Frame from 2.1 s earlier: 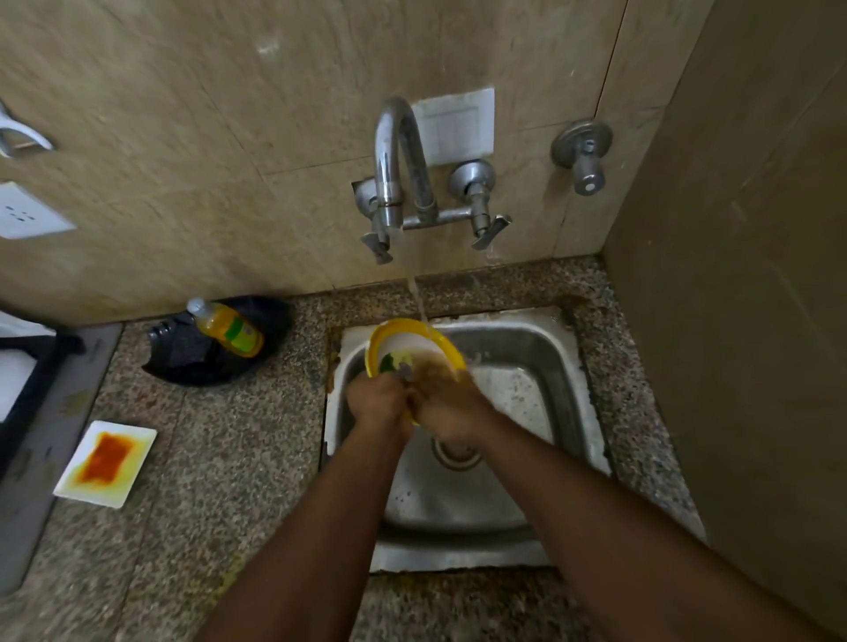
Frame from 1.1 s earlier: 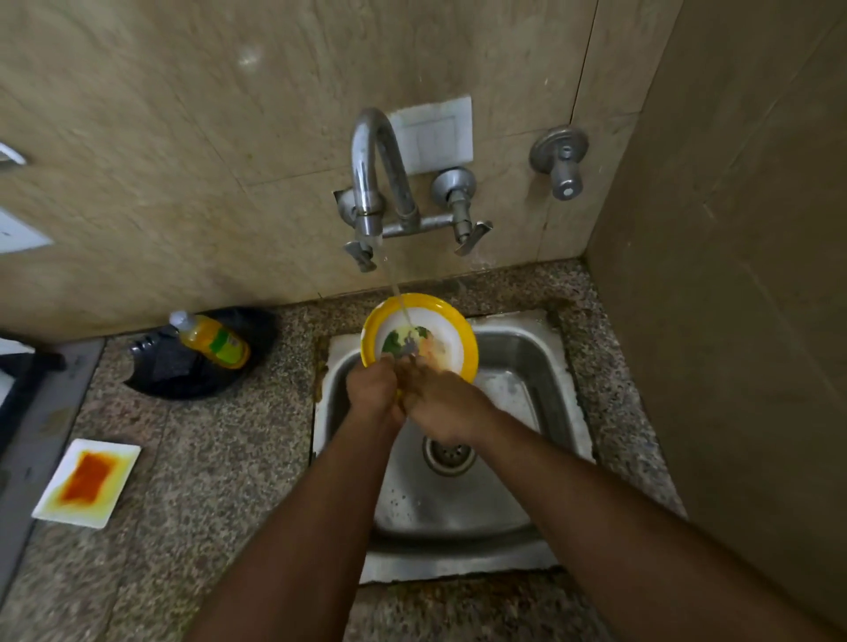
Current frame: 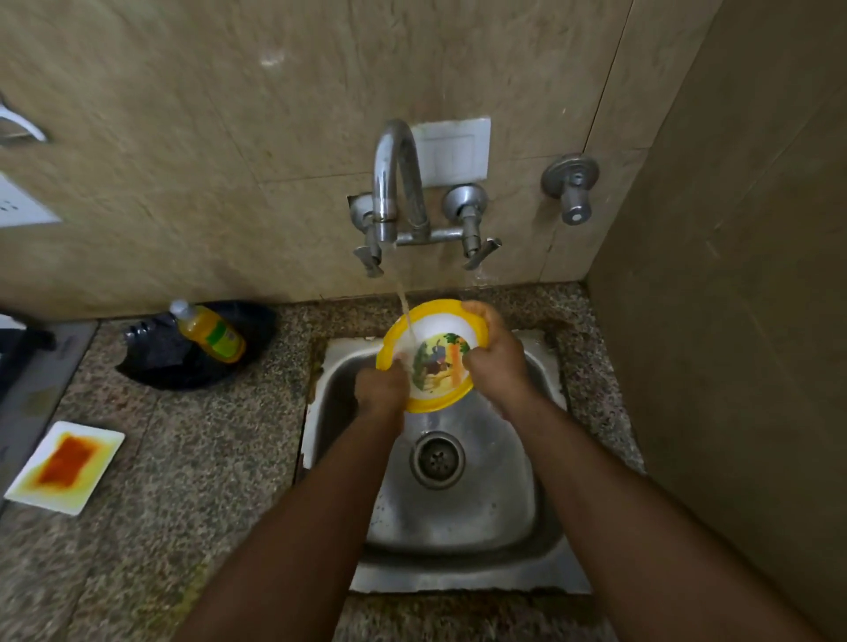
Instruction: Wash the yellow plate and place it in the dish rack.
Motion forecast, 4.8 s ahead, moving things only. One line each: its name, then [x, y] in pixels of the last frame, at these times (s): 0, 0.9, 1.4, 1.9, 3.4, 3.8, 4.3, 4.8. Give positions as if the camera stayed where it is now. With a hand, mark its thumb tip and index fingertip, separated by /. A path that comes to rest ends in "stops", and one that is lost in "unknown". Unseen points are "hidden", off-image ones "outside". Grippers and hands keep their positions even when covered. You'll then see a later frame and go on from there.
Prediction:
yellow-rimmed round plate: [434, 357] [429, 368] [421, 339] [368, 357] [417, 359] [420, 378] [412, 364] [418, 366]
left hand: [405, 355]/[396, 372] [418, 372]/[398, 331] [396, 364]/[396, 348] [369, 403]/[344, 361] [388, 323]/[406, 337] [400, 328]/[426, 328] [396, 302]/[420, 308] [410, 306]/[433, 323]
right hand: [466, 356]/[466, 302] [445, 365]/[453, 311] [455, 318]/[463, 300] [413, 370]/[405, 374] [424, 400]/[423, 359] [416, 307]/[413, 313] [413, 295]/[406, 303] [419, 302]/[414, 319]

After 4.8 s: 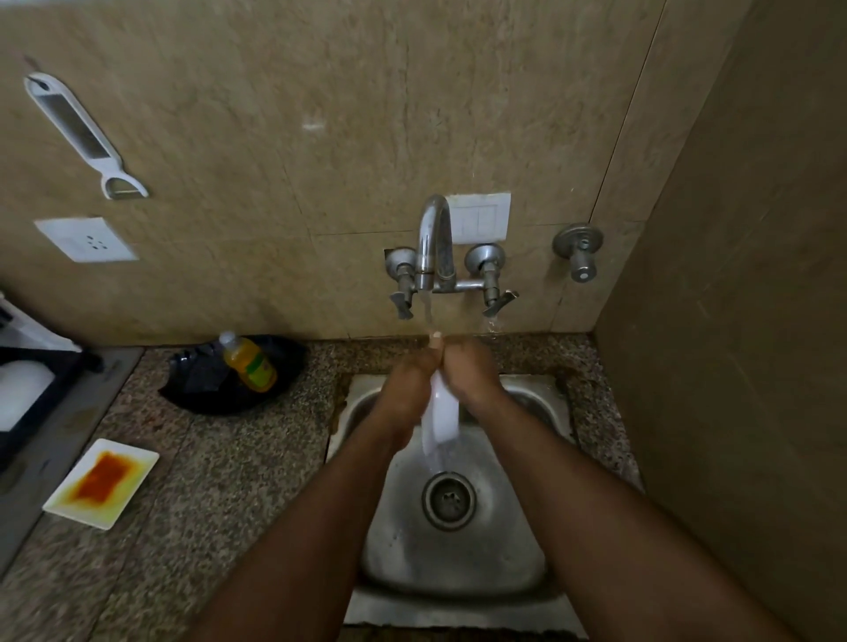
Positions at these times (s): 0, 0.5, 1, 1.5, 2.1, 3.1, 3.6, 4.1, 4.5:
yellow-rimmed round plate: [441, 400] [439, 399] [436, 396] [432, 402] [423, 398] [450, 367] [446, 394] [431, 376] [429, 372]
left hand: [437, 345]/[456, 361] [427, 347]/[449, 363] [427, 352]/[442, 362] [421, 348]/[445, 358] [374, 368]/[403, 373] [430, 352]/[451, 365] [414, 396]/[418, 393] [392, 382]/[394, 369] [390, 379]/[395, 364]
right hand: [443, 342]/[438, 358] [450, 342]/[443, 355] [441, 337]/[437, 352] [442, 344]/[432, 358] [460, 363]/[446, 369] [452, 363]/[457, 352] [468, 446]/[446, 414] [487, 384]/[473, 363] [493, 367]/[485, 348]

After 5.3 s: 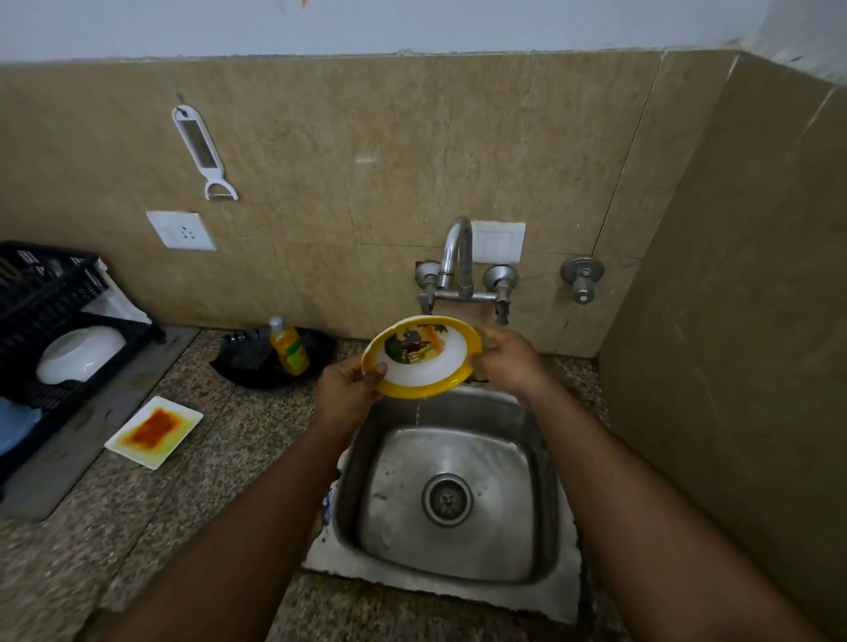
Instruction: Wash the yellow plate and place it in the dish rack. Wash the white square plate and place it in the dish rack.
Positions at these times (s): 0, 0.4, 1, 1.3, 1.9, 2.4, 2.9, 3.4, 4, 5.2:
yellow-rimmed round plate: [422, 355] [421, 333] [425, 304] [425, 332] [318, 394] [39, 318] outside outside outside hidden
white square plate: [153, 432] [153, 432] [153, 432] [153, 432] [153, 432] [153, 432] [153, 432] [153, 432] [155, 431] [423, 373]
left hand: [383, 367]/[387, 356] [375, 342]/[377, 354] [374, 318]/[384, 321] [377, 343]/[378, 354] [286, 399]/[286, 381] outside outside outside [78, 406]/[82, 421] [381, 348]/[395, 366]
right hand: [468, 362]/[468, 331] [473, 335]/[458, 321] [486, 309]/[466, 296] [483, 340]/[473, 336] [361, 387]/[352, 384] [75, 314]/[68, 313] outside/[13, 258] outside/[26, 271] [153, 405]/[166, 405] [488, 297]/[520, 301]

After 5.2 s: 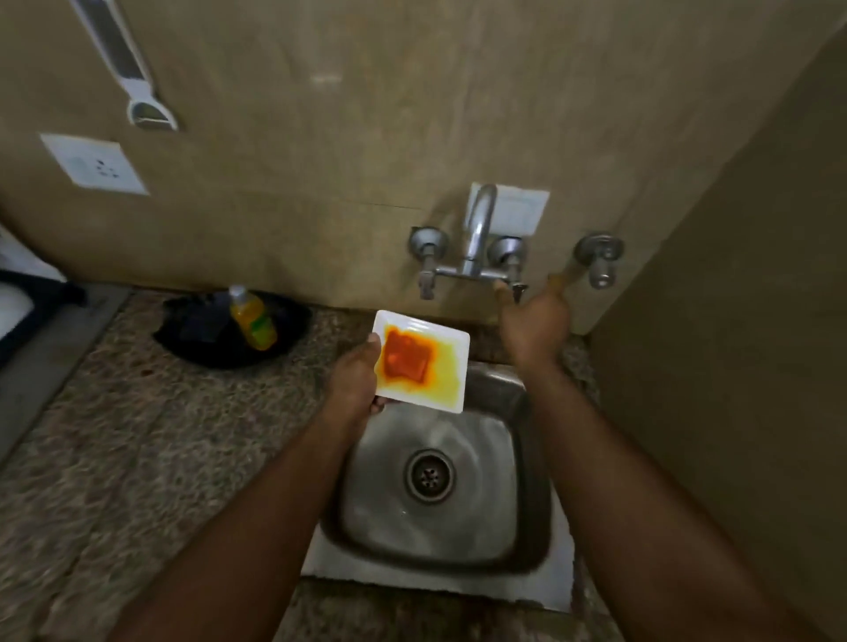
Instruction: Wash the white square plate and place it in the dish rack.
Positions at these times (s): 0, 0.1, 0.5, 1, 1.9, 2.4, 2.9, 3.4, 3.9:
white square plate: [420, 361] [429, 356] [388, 360] [399, 352] [398, 328] [405, 334] [404, 335] [400, 351] [405, 342]
left hand: [375, 336]/[391, 356] [387, 332]/[403, 346] [352, 333]/[369, 351] [365, 322]/[387, 335] [360, 308]/[382, 324] [368, 313]/[388, 327] [358, 307]/[392, 322] [382, 323]/[388, 339] [383, 315]/[387, 332]
right hand: [503, 281]/[537, 286] [508, 275]/[522, 284] [496, 304]/[496, 328] [438, 356]/[430, 342] [438, 332]/[429, 328] [444, 355]/[432, 342] [449, 346]/[439, 326] [432, 348]/[427, 329] [434, 336]/[427, 325]

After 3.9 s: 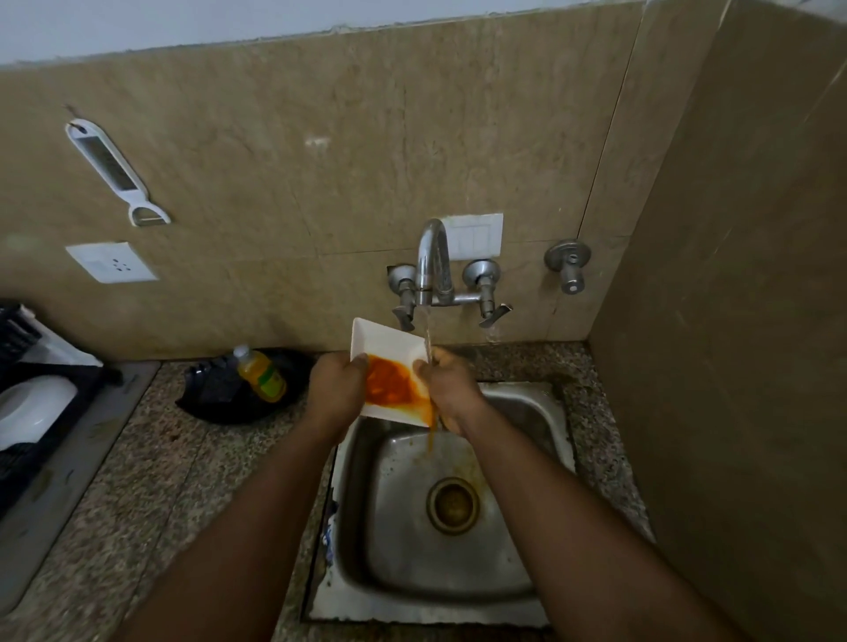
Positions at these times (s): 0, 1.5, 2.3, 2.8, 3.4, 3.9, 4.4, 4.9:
white square plate: [393, 375] [389, 363] [379, 360] [377, 360] [391, 376] [395, 371] [383, 357] [390, 365]
left hand: [361, 353]/[370, 369] [352, 338]/[356, 350] [337, 348]/[352, 352] [348, 352]/[362, 354] [368, 352]/[365, 358] [367, 354]/[369, 357] [357, 341]/[361, 349] [364, 347]/[372, 355]
right hand: [416, 366]/[410, 356] [420, 354]/[410, 341] [417, 379]/[402, 356] [414, 365]/[402, 357] [423, 366]/[416, 342] [421, 350]/[416, 340] [415, 364]/[406, 339] [420, 389]/[416, 348]

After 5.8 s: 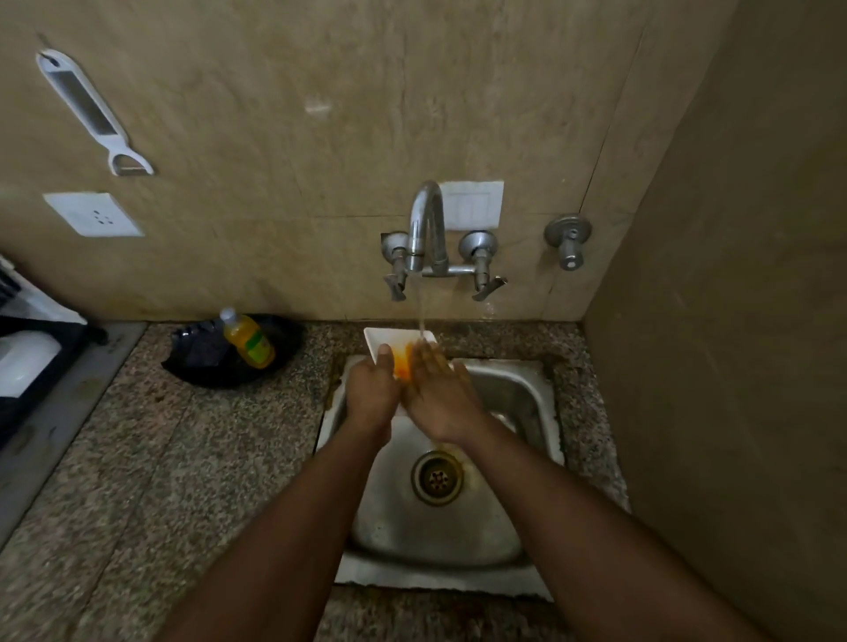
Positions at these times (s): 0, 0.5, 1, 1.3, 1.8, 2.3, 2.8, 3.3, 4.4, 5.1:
white square plate: [402, 363] [383, 354] [384, 360] [426, 374] [462, 391] [446, 382] [449, 380] [439, 374] [414, 384] [410, 384]
left hand: [382, 345]/[400, 362] [360, 342]/[367, 360] [367, 356]/[369, 356] [447, 389]/[411, 365] [459, 374]/[442, 344] [448, 381]/[431, 344] [438, 371]/[438, 360] [424, 361]/[427, 369] [411, 376]/[421, 381] [408, 365]/[428, 383]
right hand: [402, 376]/[418, 344] [384, 394]/[398, 365] [414, 359]/[411, 354] [450, 355]/[448, 363] [460, 375]/[448, 406] [453, 377]/[444, 386] [469, 364]/[467, 366] [440, 374]/[455, 366] [444, 351]/[464, 356] [410, 381]/[429, 356]

